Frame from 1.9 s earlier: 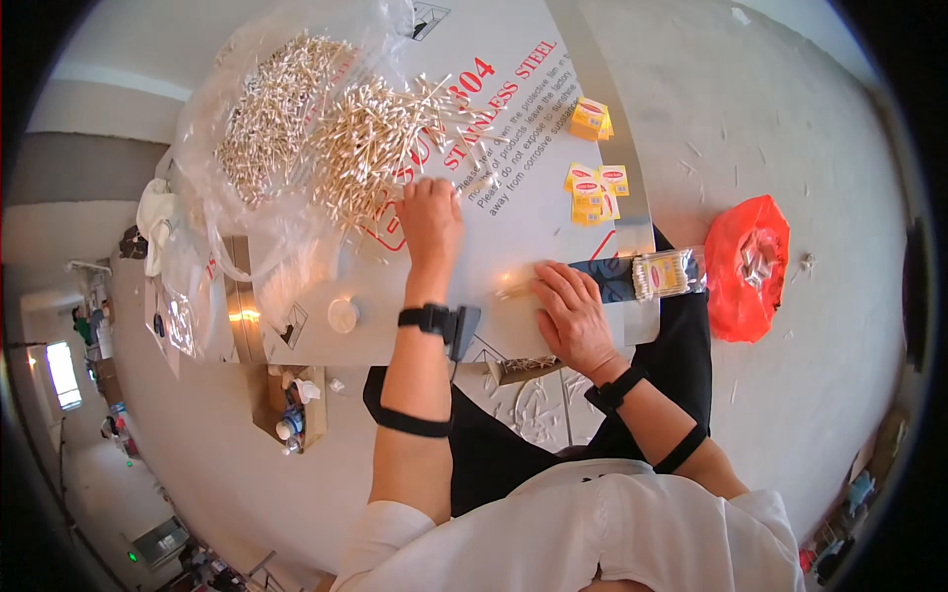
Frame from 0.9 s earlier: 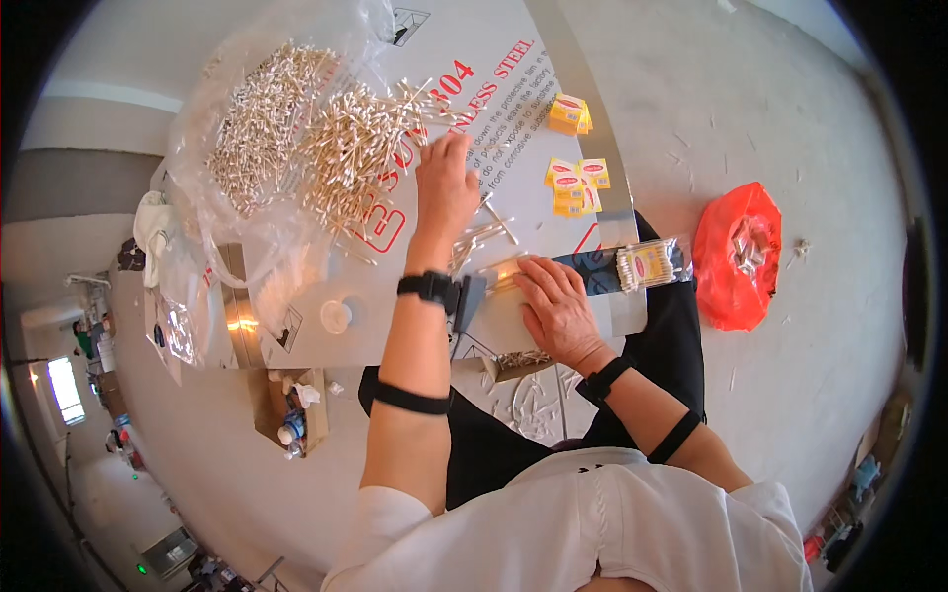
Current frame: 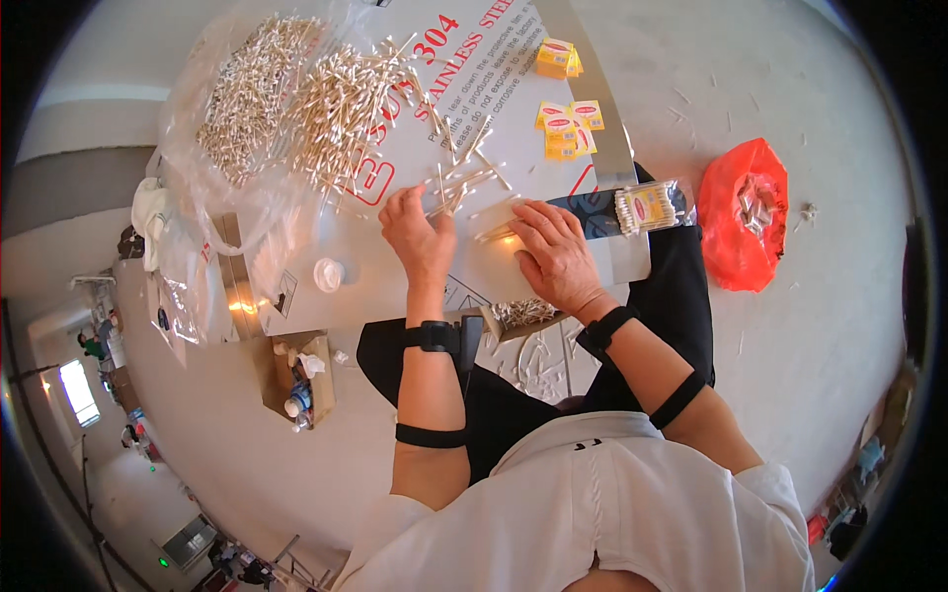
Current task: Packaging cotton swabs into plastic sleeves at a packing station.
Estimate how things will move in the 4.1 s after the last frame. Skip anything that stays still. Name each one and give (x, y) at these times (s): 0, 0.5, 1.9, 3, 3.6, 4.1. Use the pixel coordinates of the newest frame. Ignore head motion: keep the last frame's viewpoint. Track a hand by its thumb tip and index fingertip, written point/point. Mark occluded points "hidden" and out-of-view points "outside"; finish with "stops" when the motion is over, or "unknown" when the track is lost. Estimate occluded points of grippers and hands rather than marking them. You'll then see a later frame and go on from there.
left hand: (442, 213)/(422, 184) (467, 229)/(465, 214) (471, 206)/(463, 197) (446, 233)/(445, 228) (439, 231)/(417, 205) (448, 217)/(440, 193)
right hand: (528, 253)/(517, 224) (512, 257)/(517, 209) (533, 244)/(529, 230) (534, 241)/(530, 230) (530, 247)/(525, 205) (526, 251)/(524, 209)

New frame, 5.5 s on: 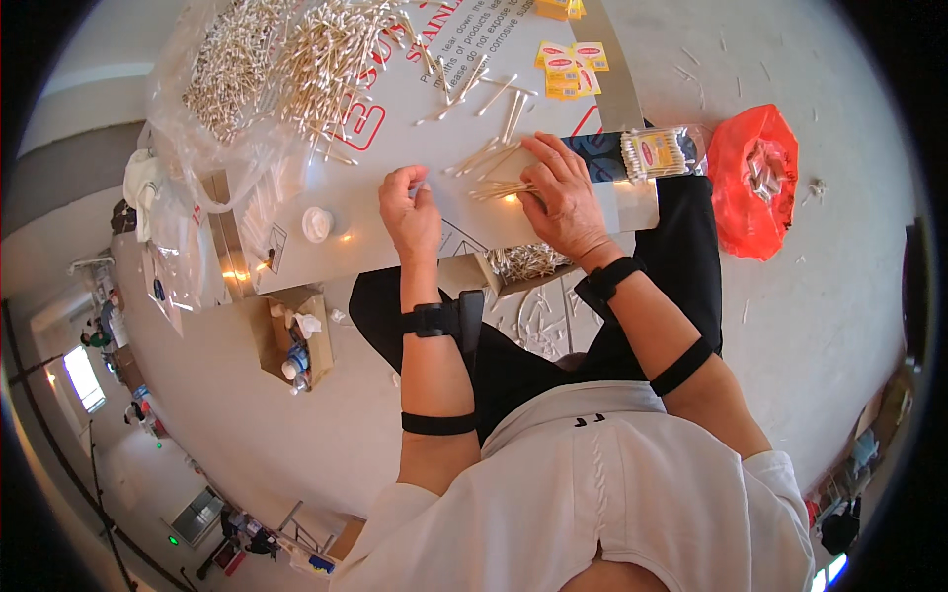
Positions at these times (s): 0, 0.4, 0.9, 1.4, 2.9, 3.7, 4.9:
bunch of wooden cotton swabs: (498, 181) (495, 177) (497, 177) (522, 176) (493, 170) stops
left hand: (423, 185)/(421, 171) (452, 157)/(447, 149) (453, 158)/(453, 151) (507, 131)/(502, 128) (413, 136)/(407, 129) (429, 128)/(421, 126) (459, 91)/(453, 90)

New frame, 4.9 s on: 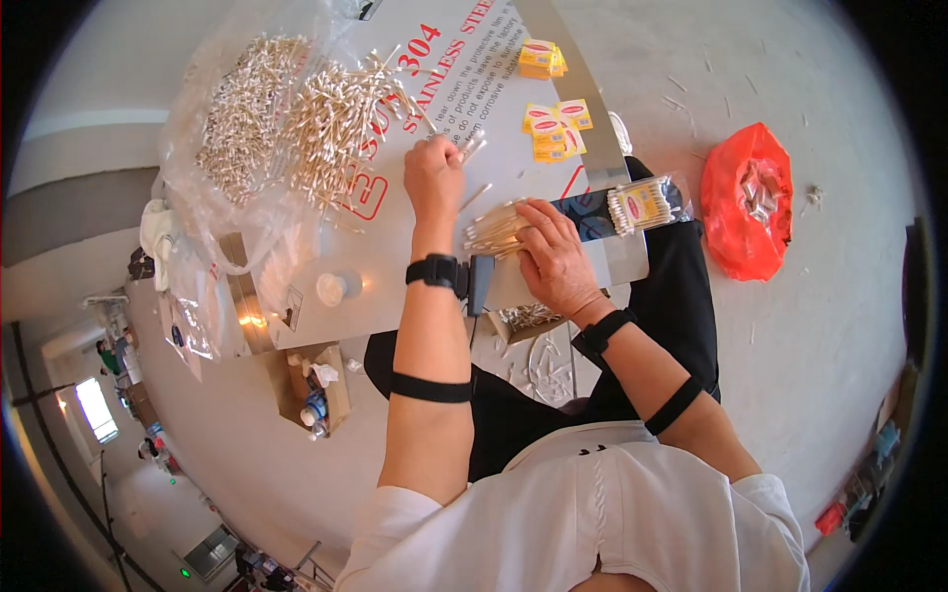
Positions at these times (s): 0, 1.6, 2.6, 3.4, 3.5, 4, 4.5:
bunch of wooden cotton swabs: (496, 229) (520, 224) (507, 221) (519, 220) (519, 220) (533, 206) (529, 209)
left hand: (458, 155)/(453, 154) (531, 246)/(491, 203) (463, 227)/(419, 203) (465, 173)/(455, 143) (464, 171)/(459, 142) (556, 221)/(501, 174) (543, 222)/(487, 180)
right hand: (529, 255)/(525, 236) (540, 248)/(535, 223) (573, 205)/(560, 182) (520, 167)/(515, 146) (535, 169)/(524, 155) (596, 196)/(581, 182) (583, 200)/(572, 191)

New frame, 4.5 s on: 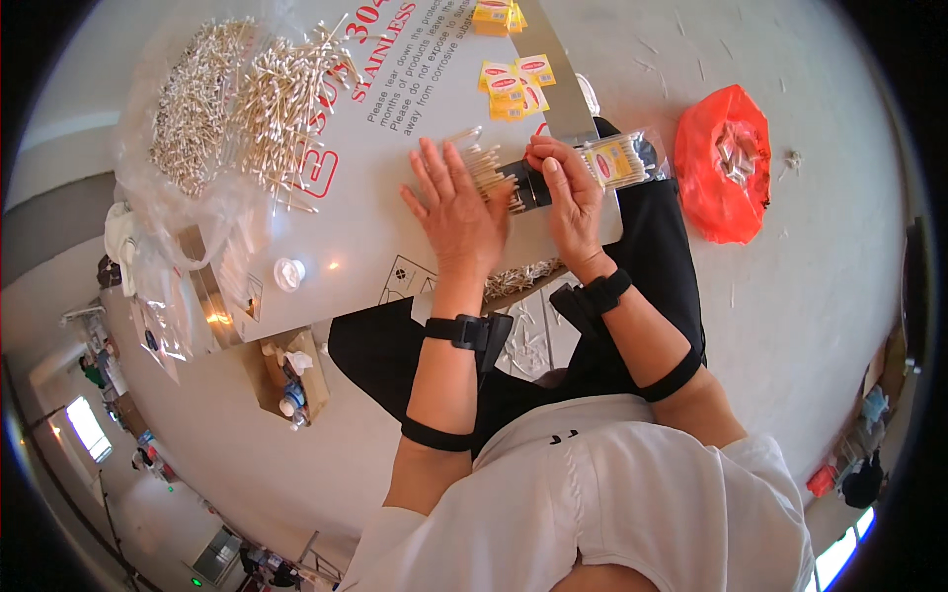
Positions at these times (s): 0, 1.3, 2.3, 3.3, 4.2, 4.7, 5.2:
bunch of wooden cotton swabs: (489, 172) (492, 188) (518, 189) (507, 177) stops
left hand: (504, 184)/(441, 144) (454, 173)/(452, 164) (546, 224)/(508, 159) (473, 179)/(441, 144) (425, 195)/(403, 165) (516, 246)/(475, 210) (519, 220)/(462, 183)
right hand: (546, 158)/(533, 149) (500, 117)/(491, 110) (575, 159)/(555, 132) unknown

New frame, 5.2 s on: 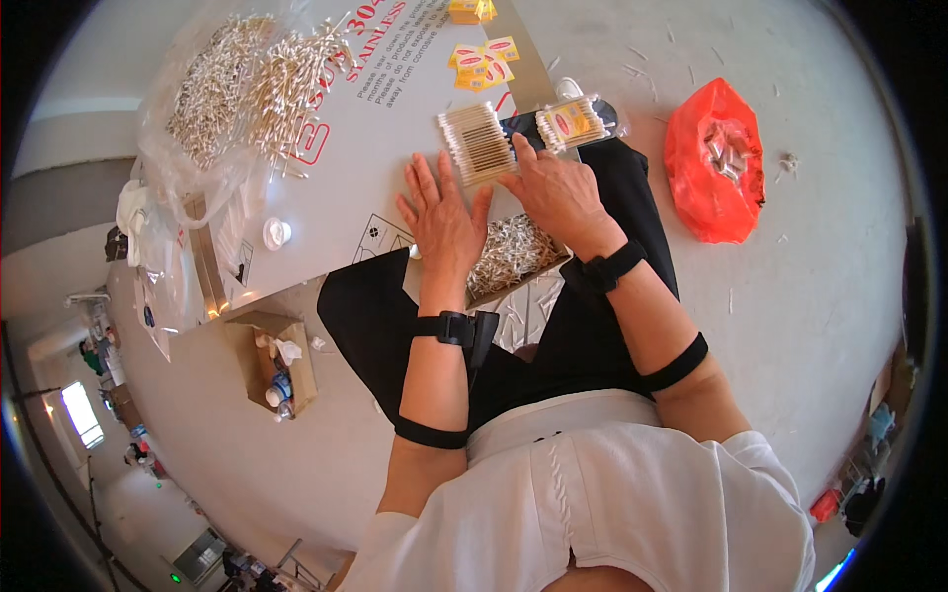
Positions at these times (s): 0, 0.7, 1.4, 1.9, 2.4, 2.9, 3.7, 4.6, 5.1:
left hand: (491, 190)/(437, 155) (487, 194)/(437, 159) (492, 205)/(456, 164) (451, 183)/(442, 157) (454, 162)/(448, 152) (438, 189)/(431, 186) (461, 156)/(430, 124) (489, 215)/(438, 173) (486, 211)/(433, 172)
right hand: (505, 181)/(522, 134) (506, 190)/(514, 144) (510, 190)/(506, 144) (506, 188)/(500, 143) (510, 189)/(502, 149) (508, 190)/(499, 149) (509, 185)/(519, 145) (541, 205)/(531, 168) (546, 220)/(534, 176)

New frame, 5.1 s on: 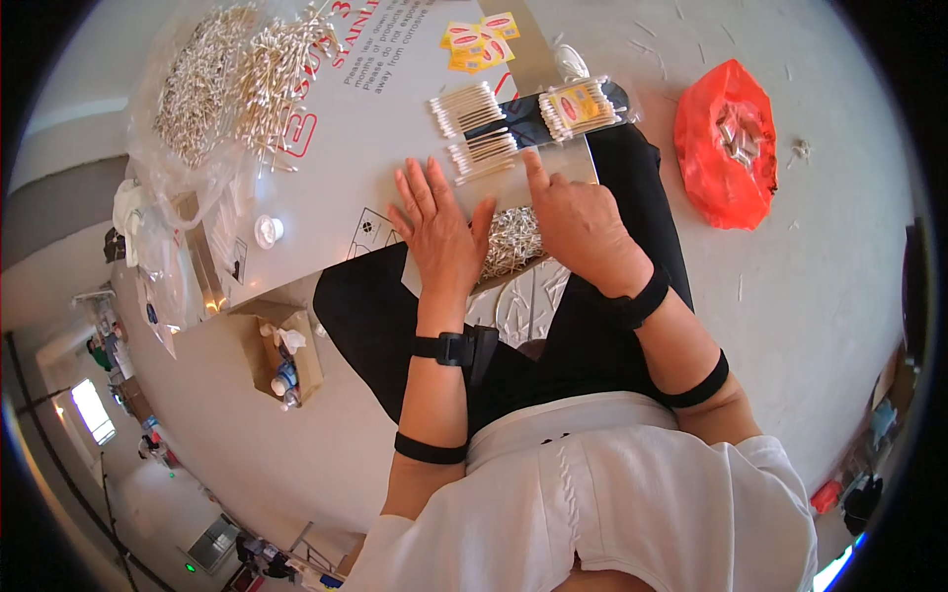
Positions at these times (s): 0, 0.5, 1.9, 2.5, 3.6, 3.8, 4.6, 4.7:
right hand: (551, 210)/(538, 163) (555, 196)/(537, 142) (526, 92)/(511, 68) (520, 82)/(510, 61) (547, 176)/(542, 167) (544, 170)/(540, 159) (526, 159)/(523, 156) (526, 160)/(521, 155)

